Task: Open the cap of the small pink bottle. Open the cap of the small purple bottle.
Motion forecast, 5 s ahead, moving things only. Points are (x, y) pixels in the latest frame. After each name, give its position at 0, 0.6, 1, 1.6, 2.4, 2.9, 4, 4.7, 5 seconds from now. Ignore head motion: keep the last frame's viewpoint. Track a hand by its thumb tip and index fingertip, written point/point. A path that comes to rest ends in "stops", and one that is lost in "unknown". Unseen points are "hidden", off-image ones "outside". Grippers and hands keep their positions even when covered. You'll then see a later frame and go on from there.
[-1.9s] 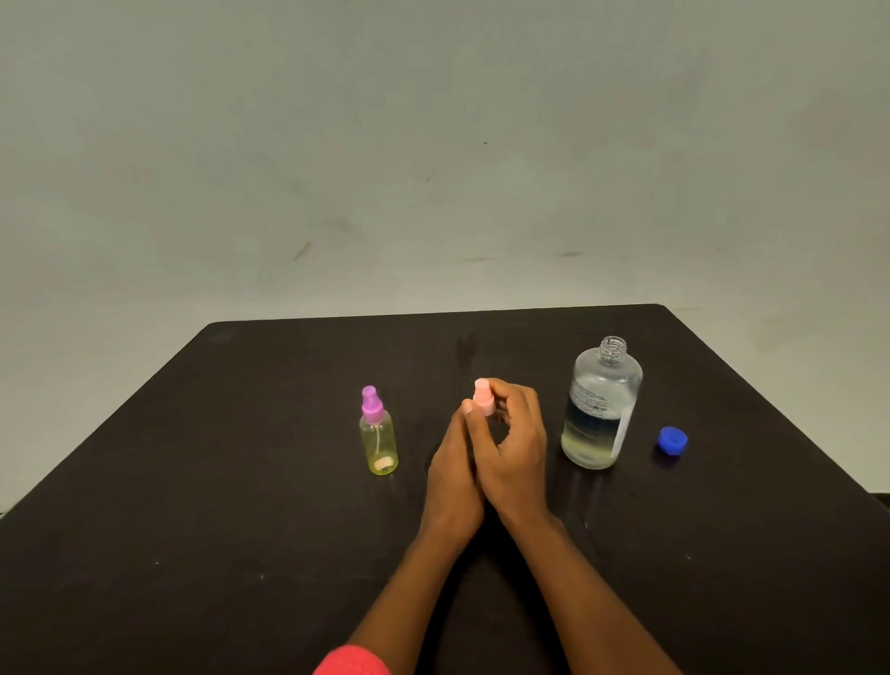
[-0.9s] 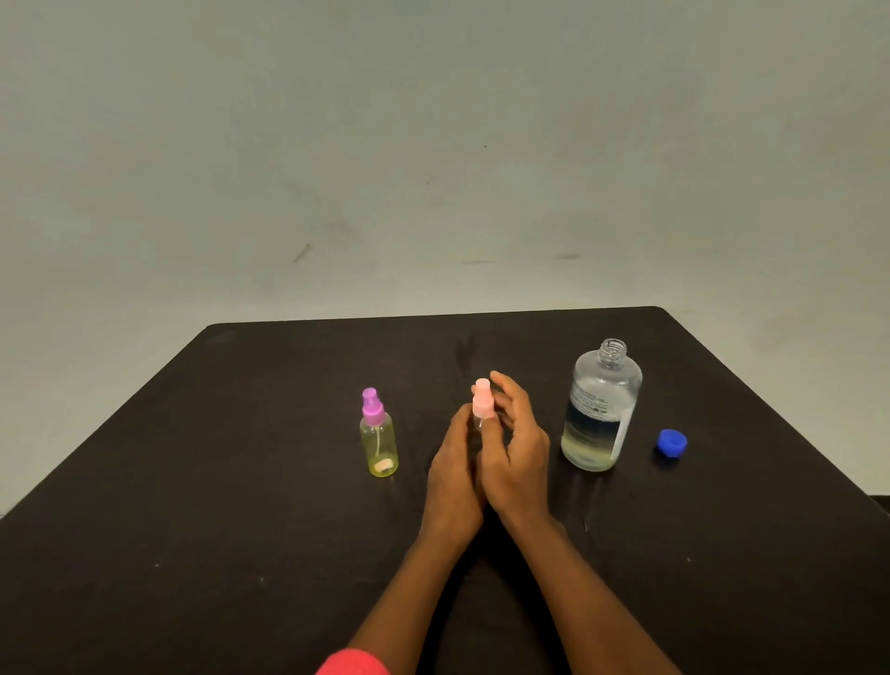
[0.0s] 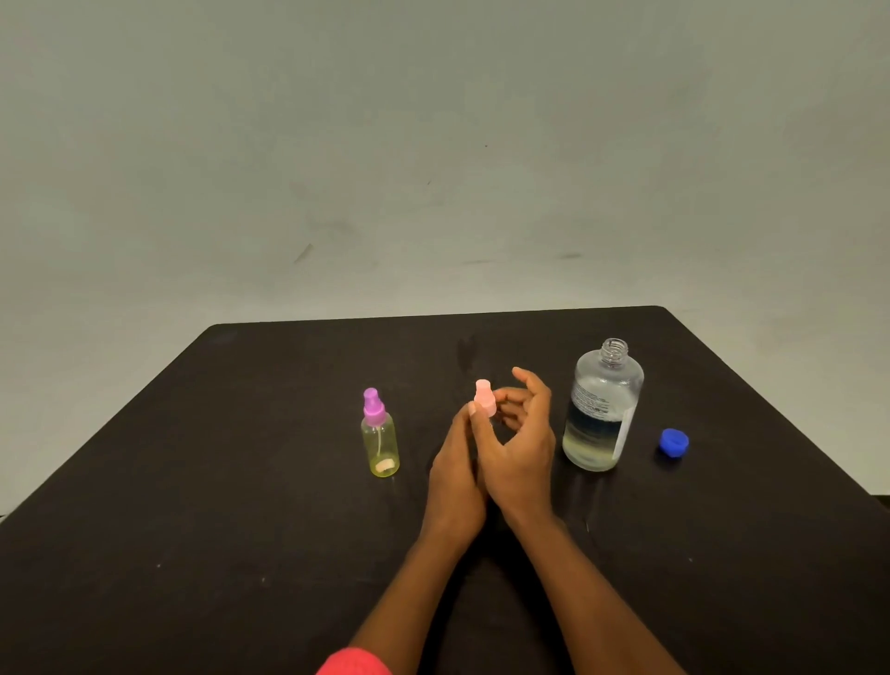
pink spray cap with tube: (484, 398) (486, 396) (534, 376) (697, 381) hidden hidden (642, 463) stops
small clear bottle: hidden hidden (487, 435) (488, 436) (487, 437) (460, 431) (445, 427) stops
purple spray cap with tube: (374, 406) (374, 406) (374, 406) (374, 406) (374, 406) (374, 406) (375, 412) (456, 441) (454, 443)
small yellow-green bottle: (381, 445) (381, 445) (381, 445) (381, 445) (381, 445) (381, 445) (378, 445) (421, 448) (420, 448)
left hand: (485, 417)/(510, 404) (485, 420)/(509, 410) (496, 442)/(494, 407) (493, 442)/(480, 401) (492, 443)/(476, 400) (476, 439)/(442, 393) (395, 433)/(366, 415) (432, 451)/(423, 422) (423, 451)/(423, 420)
right hand: (475, 405)/(508, 368) (478, 407)/(506, 367) (528, 391)/(558, 347) (683, 376)/(720, 378) (642, 438)/(669, 412) (643, 408)/(694, 374) (485, 423)/(497, 390) (438, 443)/(441, 420) (437, 442)/(432, 428)

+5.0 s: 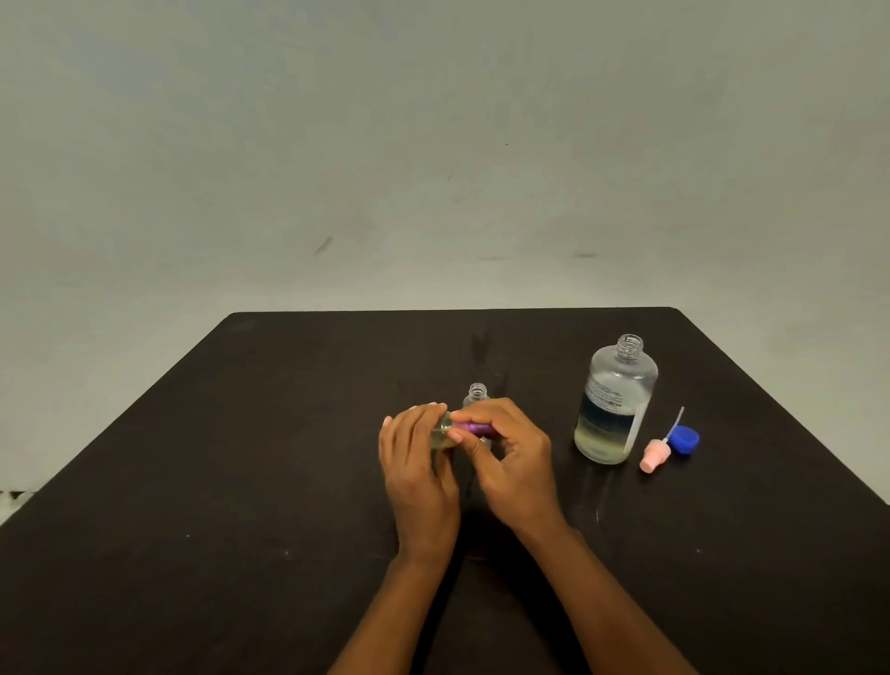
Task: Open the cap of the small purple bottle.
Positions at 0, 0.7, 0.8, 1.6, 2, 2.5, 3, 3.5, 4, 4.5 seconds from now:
right hand: (456, 427)/(452, 414) (459, 435)/(451, 427) (459, 436)/(446, 427) (447, 447)/(439, 412) (453, 433)/(448, 416) (453, 428)/(454, 410) (454, 444)/(443, 409) (453, 439)/(444, 419) (447, 434)/(448, 414) (441, 440)/(446, 402)

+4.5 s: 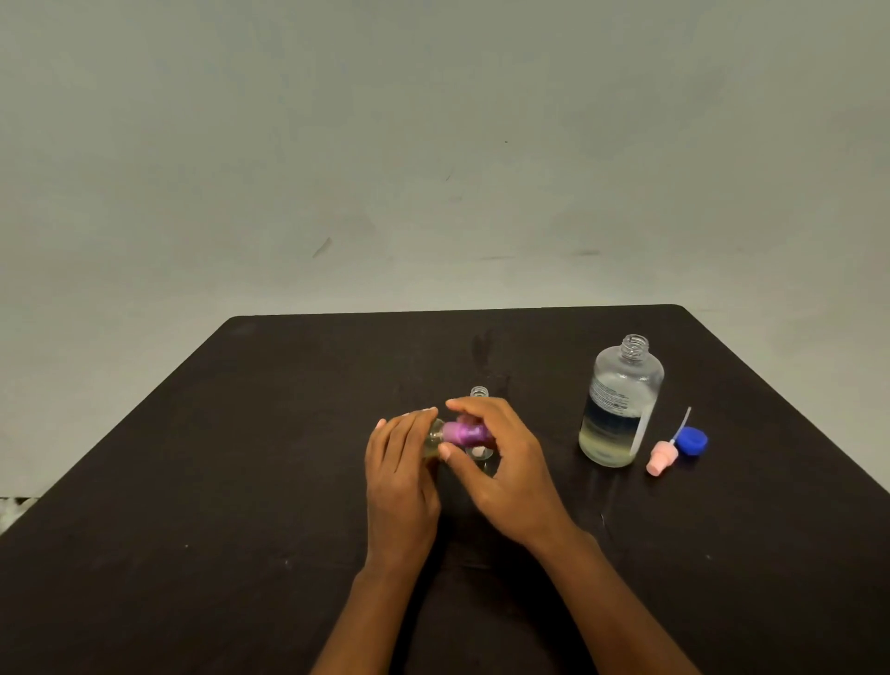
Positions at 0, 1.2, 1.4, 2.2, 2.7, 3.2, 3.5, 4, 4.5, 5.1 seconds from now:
right hand: (441, 447)/(445, 408) (451, 445)/(444, 424) (454, 451)/(440, 422) (442, 449)/(445, 405) (452, 435)/(449, 418) (436, 452)/(444, 406) (451, 431)/(450, 426) (449, 452)/(439, 417) (447, 439)/(449, 417) (447, 437)/(450, 421)

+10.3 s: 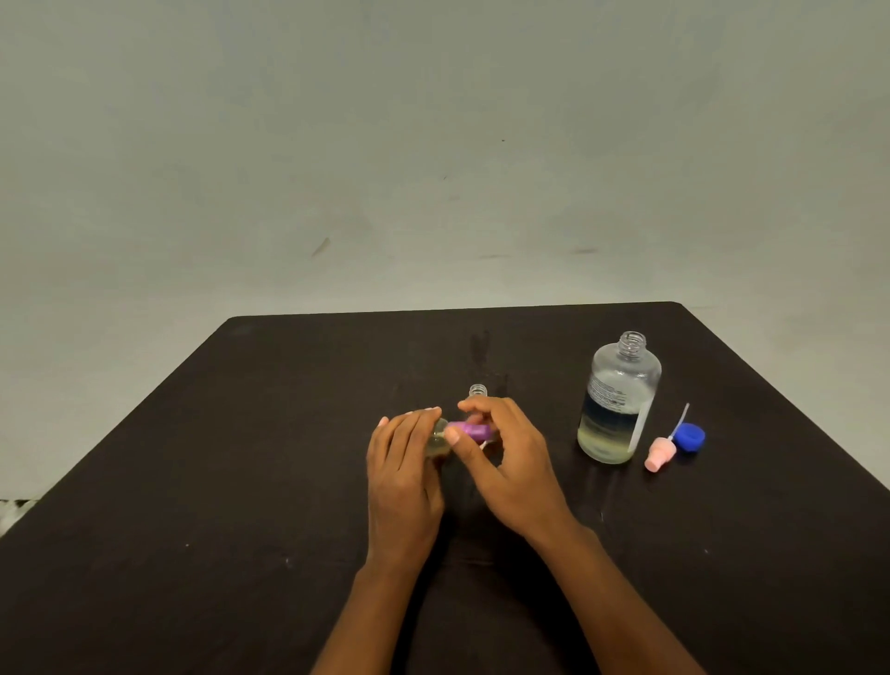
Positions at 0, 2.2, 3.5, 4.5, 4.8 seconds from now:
purple spray cap with tube: (470, 433) (697, 427) hidden hidden hidden
left hand: (435, 451)/(435, 411) (424, 448)/(413, 409) stops
right hand: (451, 432)/(454, 408) (674, 437)/(700, 413) (673, 401)/(703, 401) (585, 387)/(608, 362) (552, 463)/(530, 443)

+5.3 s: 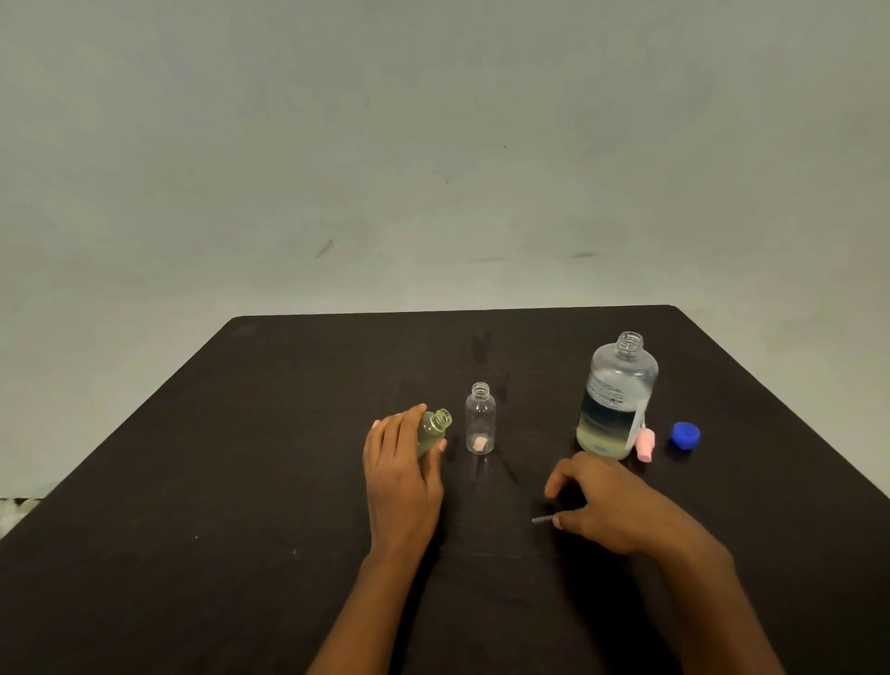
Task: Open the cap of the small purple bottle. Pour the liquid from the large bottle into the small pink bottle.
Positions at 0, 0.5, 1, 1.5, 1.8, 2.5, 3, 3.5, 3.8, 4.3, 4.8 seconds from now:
small clear bottle: (480, 420) (480, 420) (480, 420) (480, 420) (480, 420) (480, 420) (480, 420) (480, 420) (480, 420) (456, 415) (450, 428)
small yellow-green bottle: (428, 431) (428, 433) (428, 432) (414, 435) (377, 435) (298, 433) (285, 439) stops
large clear labelled bottle: (616, 399) (616, 399) (616, 399) (616, 399) (616, 399) (613, 397) (567, 398) (557, 399) (557, 398) (559, 399) (550, 402)
left hand: (436, 445)/(422, 407) (436, 446)/(421, 411) (435, 446)/(421, 409) (425, 439)/(405, 405) (396, 431)/(362, 406) (315, 429)/(274, 415) (312, 435)/(258, 424) (317, 435)/(225, 431) (480, 425)/(430, 379) (476, 424)/(456, 399) (476, 439)/(447, 407)
right hand: (550, 517)/(541, 492) (553, 440)/(539, 440) (687, 399)/(669, 381) (658, 425)/(651, 412) (658, 425)/(651, 406) (609, 383)/(651, 365) (550, 399)/(596, 364) (540, 402)/(584, 365) (540, 402)/(583, 368) (536, 401)/(578, 364) (523, 421)/(570, 369)

